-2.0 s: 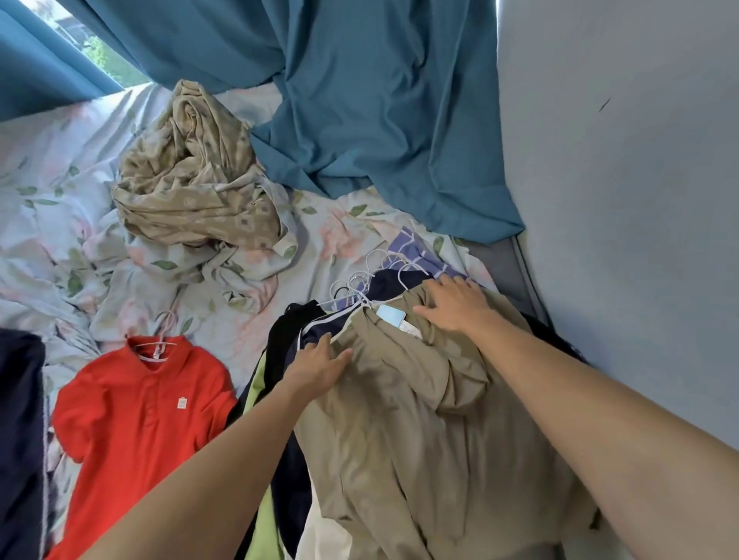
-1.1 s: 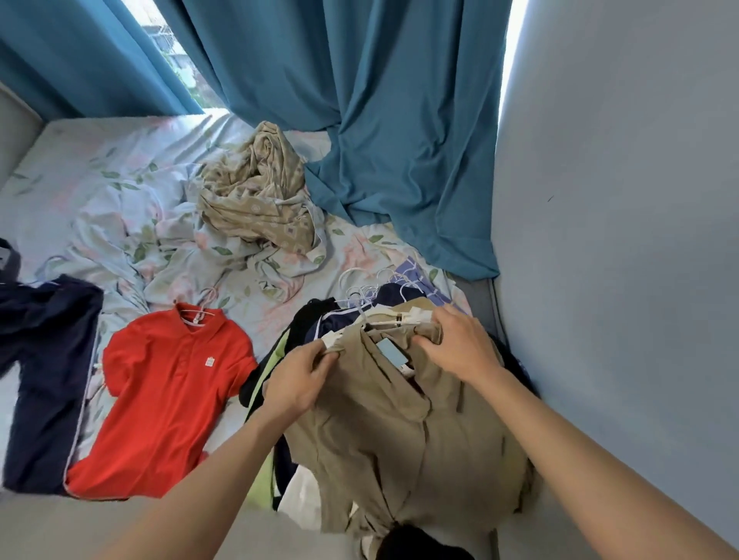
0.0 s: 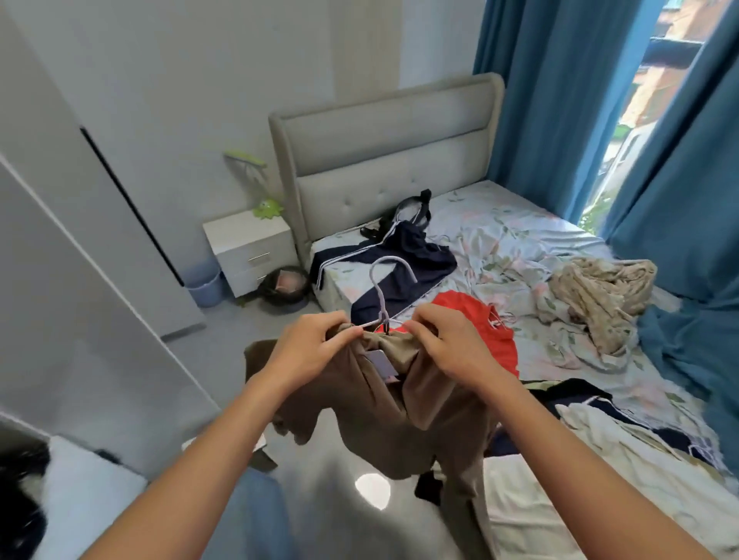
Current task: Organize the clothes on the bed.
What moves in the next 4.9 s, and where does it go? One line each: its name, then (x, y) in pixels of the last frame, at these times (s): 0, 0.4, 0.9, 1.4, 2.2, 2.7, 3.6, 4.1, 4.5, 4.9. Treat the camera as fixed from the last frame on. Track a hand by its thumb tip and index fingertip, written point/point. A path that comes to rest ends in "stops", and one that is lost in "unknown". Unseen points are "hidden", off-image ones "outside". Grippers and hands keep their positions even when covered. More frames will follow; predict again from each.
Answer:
khaki hooded zip jacket on hanger: (387, 416) (313, 391) (335, 365) (355, 295) (329, 240) (346, 246) (429, 281) (452, 313) (449, 333) (449, 333)
left hand: (362, 327)/(345, 341) (291, 307)/(268, 322) (322, 281)/(302, 294) (336, 249)/(330, 263) (358, 212)/(360, 214) (363, 204)/(360, 211) (434, 230)/(416, 223) (474, 264)/(467, 259) (468, 298)/(474, 293) (483, 269)/(491, 265)
right hand: (406, 322)/(424, 336) (370, 299)/(381, 312) (358, 230)/(352, 245) (352, 184)/(354, 204) (403, 152)/(390, 163) (416, 159)/(403, 170) (478, 266)/(483, 275) (512, 294)/(510, 302) (501, 323)/(511, 328) (506, 296)/(519, 303)

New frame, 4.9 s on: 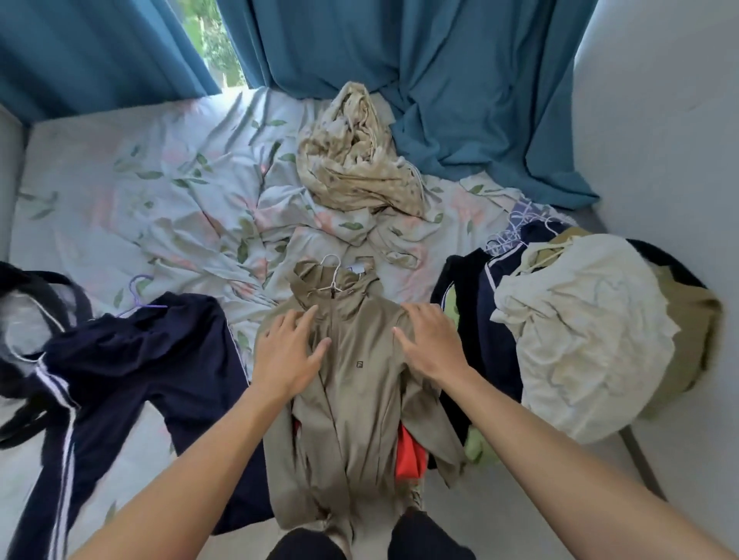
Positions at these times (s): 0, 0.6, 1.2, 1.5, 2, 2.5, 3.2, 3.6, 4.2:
white printed T-shirt on hanger: (587, 329) (587, 329) (587, 329) (587, 329) (587, 329) (587, 329) (587, 329) (620, 318) outside
left hand: (327, 335)/(313, 306) (401, 396)/(376, 341) (653, 453)/(604, 388) (731, 432)/(674, 375) (733, 331)/(677, 293) (708, 269)/(646, 252) (574, 288)/(538, 283) (563, 302)/(542, 288) (673, 247)/(622, 238)
right hand: (394, 327)/(403, 306) (531, 430)/(539, 387) outside outside outside outside/(729, 243) (596, 252)/(589, 237) (593, 244)/(589, 233) (731, 262)/outside

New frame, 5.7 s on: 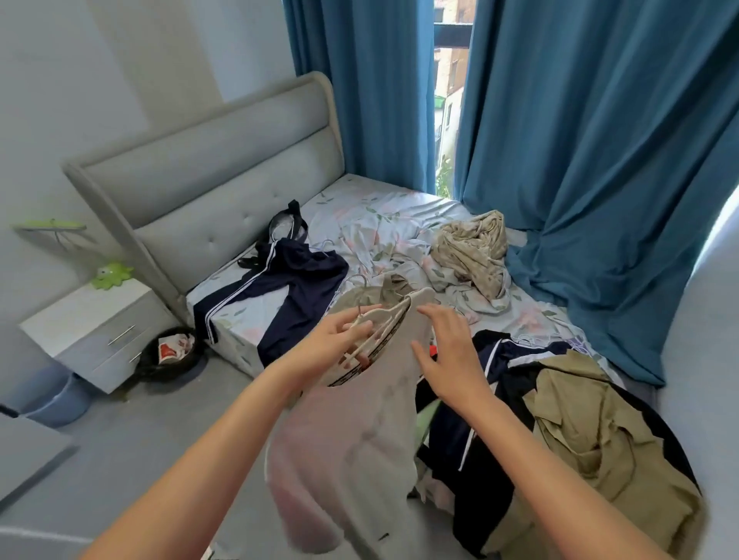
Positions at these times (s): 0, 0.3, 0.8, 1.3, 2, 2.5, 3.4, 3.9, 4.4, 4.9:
white printed T-shirt on hanger: (352, 445) (310, 418) (298, 391) (318, 336) (330, 297) (338, 329) (366, 339) stops
left hand: (372, 323)/(385, 307) (305, 318)/(320, 319) (252, 306)/(252, 311) (278, 265)/(265, 270) (330, 220)/(310, 225) (340, 260)/(332, 260) (372, 276)/(381, 271) (370, 264)/(378, 258) (356, 248)/(372, 239) (389, 302)/(415, 298)
right hand: (414, 344)/(417, 311) (356, 329)/(363, 333) (338, 324)/(349, 338) (352, 284)/(356, 290) (377, 250)/(374, 257) (389, 280)/(389, 288) (417, 297)/(423, 292) (402, 281)/(412, 279) (372, 276)/(393, 276) (404, 345)/(434, 352)

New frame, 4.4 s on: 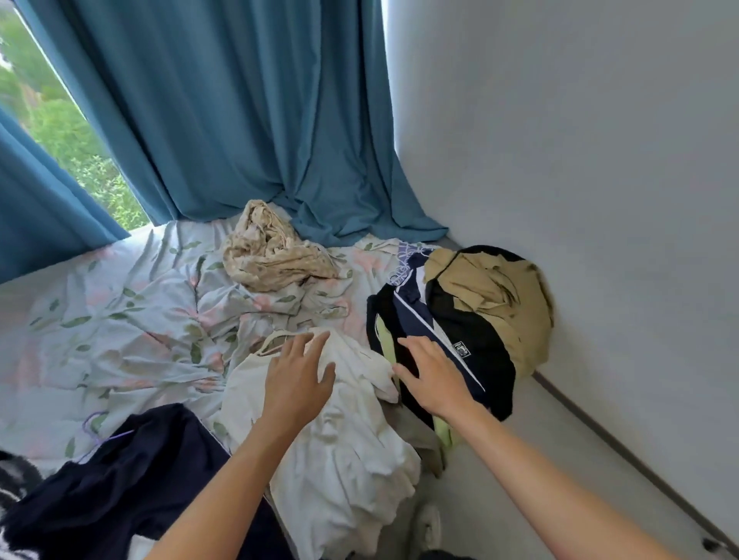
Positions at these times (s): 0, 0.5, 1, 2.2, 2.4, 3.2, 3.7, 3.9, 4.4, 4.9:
tan and black jacket on hanger: (491, 318) (491, 318) (491, 318) (491, 318) (491, 318) (490, 303) (503, 292) (522, 288) (576, 272) (662, 320)
left hand: (331, 363)/(325, 333) (501, 356)/(485, 326) (581, 334)/(548, 309) (517, 227)/(490, 227) (498, 237)/(476, 237) (451, 281)/(432, 283) (469, 259)/(463, 277) (499, 255)/(493, 264) (549, 256)/(549, 269) (662, 304)/(684, 337)
right hand: (397, 362)/(401, 338) (558, 366)/(564, 341) (632, 343)/(627, 319) (541, 232)/(533, 223) (521, 233)/(513, 227) (467, 257)/(464, 251) (494, 244)/(500, 243) (525, 237)/(532, 238) (586, 216)/(570, 217) (644, 267)/(641, 256)

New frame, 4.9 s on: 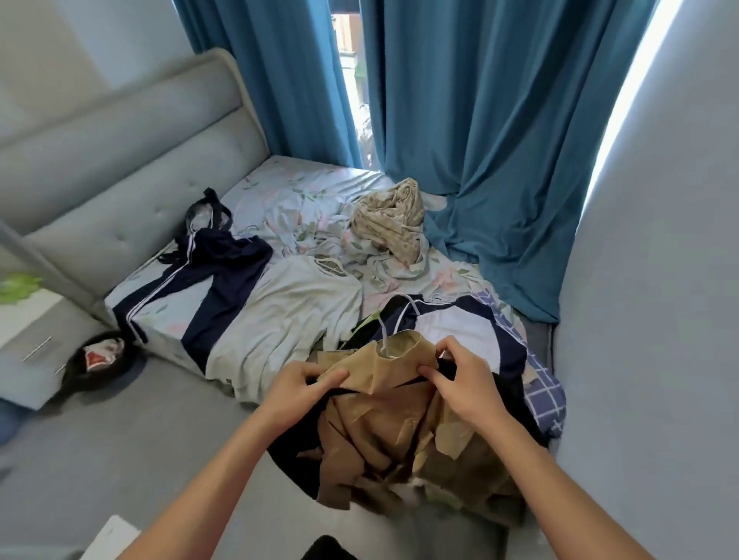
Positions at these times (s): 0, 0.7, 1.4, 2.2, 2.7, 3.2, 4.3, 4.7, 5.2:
tan and black jacket on hanger: (387, 433) (156, 559) outside (180, 424) (166, 366) (166, 331) (289, 309) (292, 319) (292, 319)
left hand: (348, 371)/(313, 397) (68, 506)/(52, 553) outside (115, 348)/(91, 370) (110, 295)/(70, 315) (121, 261)/(101, 271) (282, 233)/(276, 235) (275, 256)/(280, 250) (256, 246)/(270, 234)
right hand: (417, 367)/(434, 361) (40, 423)/(54, 432) outside (72, 275)/(106, 292) (179, 302)/(191, 303) (191, 270)/(188, 284) (328, 246)/(333, 251) (316, 271)/(329, 267) (269, 269)/(294, 269)

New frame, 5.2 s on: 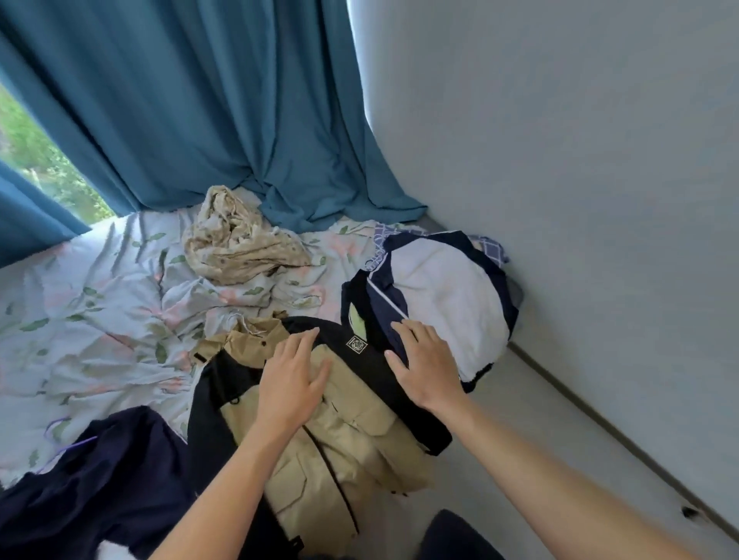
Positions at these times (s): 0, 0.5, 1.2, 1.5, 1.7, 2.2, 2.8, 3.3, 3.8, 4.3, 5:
white and navy track jacket on hanger: (445, 300) (445, 300) (445, 300) (445, 300) (445, 300) (445, 300) (445, 300) (452, 282) (487, 267) (536, 254) (623, 346)
left hand: (330, 356)/(316, 329) (515, 343)/(493, 318) (505, 270)/(477, 262) (478, 237)/(453, 232) (463, 231)/(439, 230) (428, 245)/(405, 248) (402, 264)/(381, 264) (416, 246)/(411, 254) (442, 232)/(439, 251) (506, 221)/(515, 251) (586, 316)/(602, 322)
right hand: (389, 349)/(396, 324) (578, 351)/(571, 325) (554, 270)/(545, 253) (518, 235)/(511, 222) (495, 224)/(489, 212) (454, 233)/(448, 221) (436, 240)/(441, 236) (452, 228)/(459, 224) (495, 206)/(489, 202) (514, 191)/(515, 194) (574, 259)/(570, 286)

